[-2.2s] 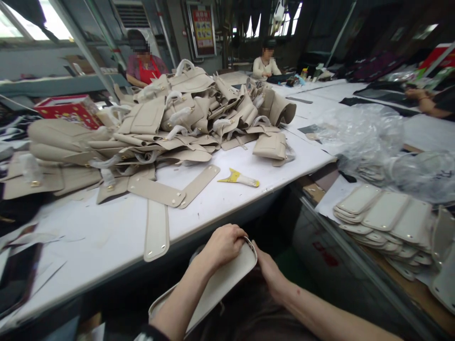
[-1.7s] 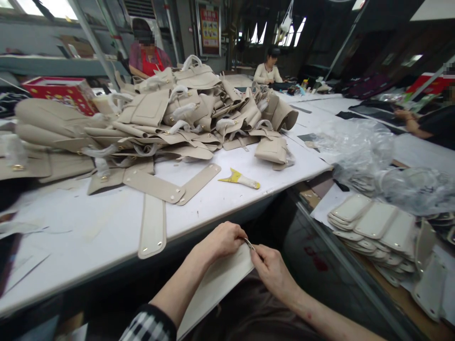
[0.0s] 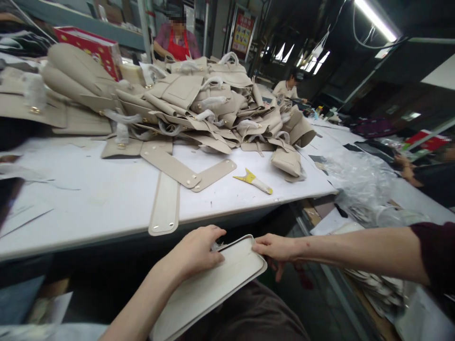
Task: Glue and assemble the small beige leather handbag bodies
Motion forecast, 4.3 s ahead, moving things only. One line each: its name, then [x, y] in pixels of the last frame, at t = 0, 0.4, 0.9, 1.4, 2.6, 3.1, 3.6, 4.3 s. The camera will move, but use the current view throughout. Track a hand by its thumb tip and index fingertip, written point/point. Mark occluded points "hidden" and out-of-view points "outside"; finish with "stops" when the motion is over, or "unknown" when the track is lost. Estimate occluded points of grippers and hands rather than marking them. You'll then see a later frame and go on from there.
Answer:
small beige leather handbag: [212, 282] [214, 279] [214, 276] [218, 277] [219, 284] [220, 288] [220, 287] [218, 282]
left hand: [219, 256]/[226, 233] [221, 259]/[224, 242] [238, 250]/[244, 240] [238, 262]/[245, 245] unknown
right hand: [249, 250]/[253, 257] [256, 246]/[247, 234] [226, 222]/[220, 238] unknown

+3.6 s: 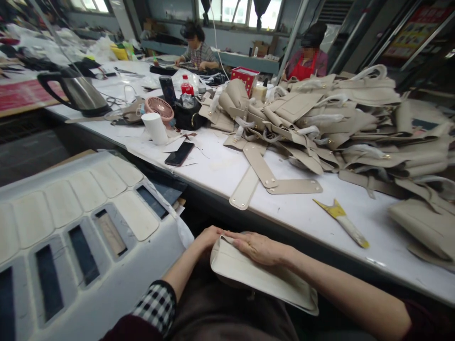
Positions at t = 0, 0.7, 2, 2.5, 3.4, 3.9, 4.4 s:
small beige leather handbag: [260, 275] [262, 268] [255, 265] [263, 267] [269, 275] [261, 270] [261, 267]
left hand: [235, 227]/[231, 236] [241, 246]/[234, 247] [297, 301]/[291, 300] [295, 293]/[286, 297] [294, 294]/[288, 301] [291, 295]/[287, 301] [275, 290]/[272, 295]
right hand: [235, 242]/[224, 233] [296, 262]/[279, 255] [282, 271]/[265, 265] unknown

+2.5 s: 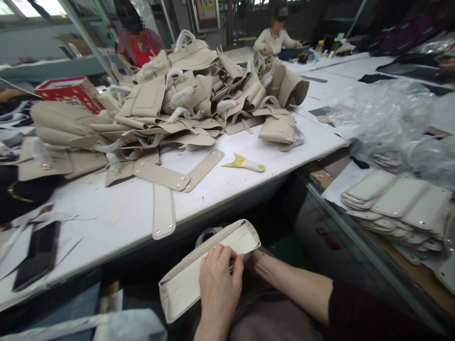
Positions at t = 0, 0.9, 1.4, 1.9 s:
left hand: [239, 255]/[237, 265] [239, 256]/[239, 266] [238, 259]/[239, 267] [225, 273]/[227, 278]

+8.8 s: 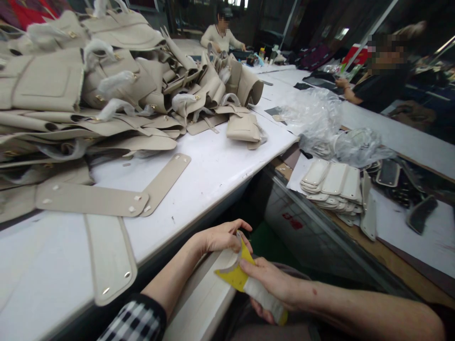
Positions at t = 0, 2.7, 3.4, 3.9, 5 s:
small beige leather handbag: [208, 294] [217, 297] [214, 300] [215, 301] [208, 301]
yellow notched scraper tool: [250, 282] [233, 224] [243, 225] [240, 225] [241, 230]
left hand: [236, 253]/[252, 234] [233, 241]/[225, 239] [232, 244]/[217, 229] [232, 241]/[229, 233] [228, 240]/[228, 241]
right hand: [240, 261]/[244, 293] [228, 228]/[230, 229] [227, 227]/[239, 221] [221, 226]/[232, 221] [220, 225]/[233, 224]

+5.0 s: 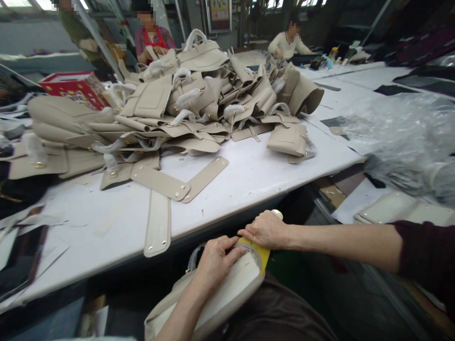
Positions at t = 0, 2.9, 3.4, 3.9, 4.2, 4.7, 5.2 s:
small beige leather handbag: [213, 296] hidden hidden [215, 293] [187, 324] [196, 321] [202, 316]
yellow notched scraper tool: [260, 245] [146, 304] [149, 304] [148, 305] [152, 301] [170, 299] [176, 303]
right hand: [240, 232]/[253, 235] outside/[140, 304] outside/[144, 306] outside/[142, 306] outside/[145, 305] [135, 330]/[162, 301] [143, 319]/[171, 296]

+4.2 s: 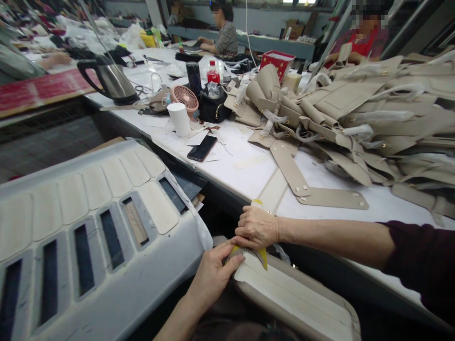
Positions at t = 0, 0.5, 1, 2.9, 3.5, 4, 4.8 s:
small beige leather handbag: [293, 299] [297, 306] [298, 307] hidden hidden [297, 294] [305, 299]
yellow notched scraper tool: [256, 243] [267, 257] [270, 266] hidden [236, 301] [237, 301] [256, 306]
left hand: [242, 257]/[244, 261] [244, 250]/[252, 257] [247, 256]/[255, 248] unknown
right hand: [233, 243]/[246, 238] [243, 247]/[255, 249] [251, 249]/[263, 254] unknown

